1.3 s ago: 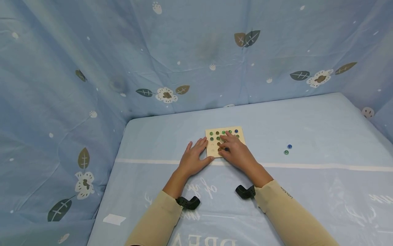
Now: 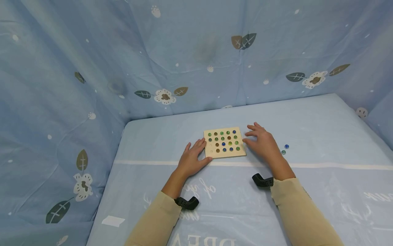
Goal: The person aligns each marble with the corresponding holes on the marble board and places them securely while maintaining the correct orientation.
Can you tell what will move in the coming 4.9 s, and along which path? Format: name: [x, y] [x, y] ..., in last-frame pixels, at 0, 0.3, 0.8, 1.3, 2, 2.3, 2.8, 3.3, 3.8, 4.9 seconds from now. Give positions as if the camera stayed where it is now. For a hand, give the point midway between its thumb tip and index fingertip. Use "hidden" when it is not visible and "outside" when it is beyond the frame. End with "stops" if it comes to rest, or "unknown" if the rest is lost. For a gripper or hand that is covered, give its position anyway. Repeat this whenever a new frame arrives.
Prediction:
blue glass marble: [287, 146] [287, 146] [287, 146] [286, 146] [286, 144] [285, 143] [284, 142] [281, 139] [271, 135] [218, 142]
right hand: [243, 138] [256, 135] [276, 135] [287, 143] [284, 144] [283, 144] [282, 144] [279, 140] [269, 135] [216, 143]

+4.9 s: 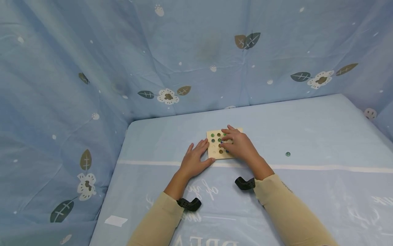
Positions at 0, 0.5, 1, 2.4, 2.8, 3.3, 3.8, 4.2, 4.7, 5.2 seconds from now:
blue glass marble: [221, 143] [214, 144] stops
green glass marble: [288, 154] [288, 154] [288, 154] hidden hidden [287, 153] [285, 149] [283, 143] [285, 140] [288, 139]
right hand: [219, 143] [210, 145] [210, 146] [247, 138] [276, 147] [283, 152] [283, 148] [282, 141] [284, 139] [288, 138]

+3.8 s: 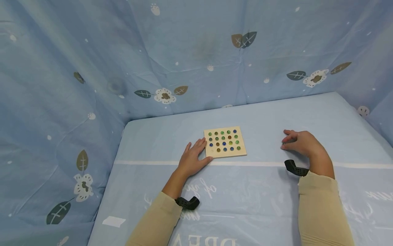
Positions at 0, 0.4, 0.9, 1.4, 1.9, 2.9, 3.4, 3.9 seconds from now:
green glass marble: [282, 147] [280, 141] [282, 138] [285, 137] [282, 136] [223, 140] [212, 148] [212, 150]
right hand: [280, 146] [279, 139] [281, 137] [285, 137] [282, 135] [221, 139] [210, 149] [210, 151]

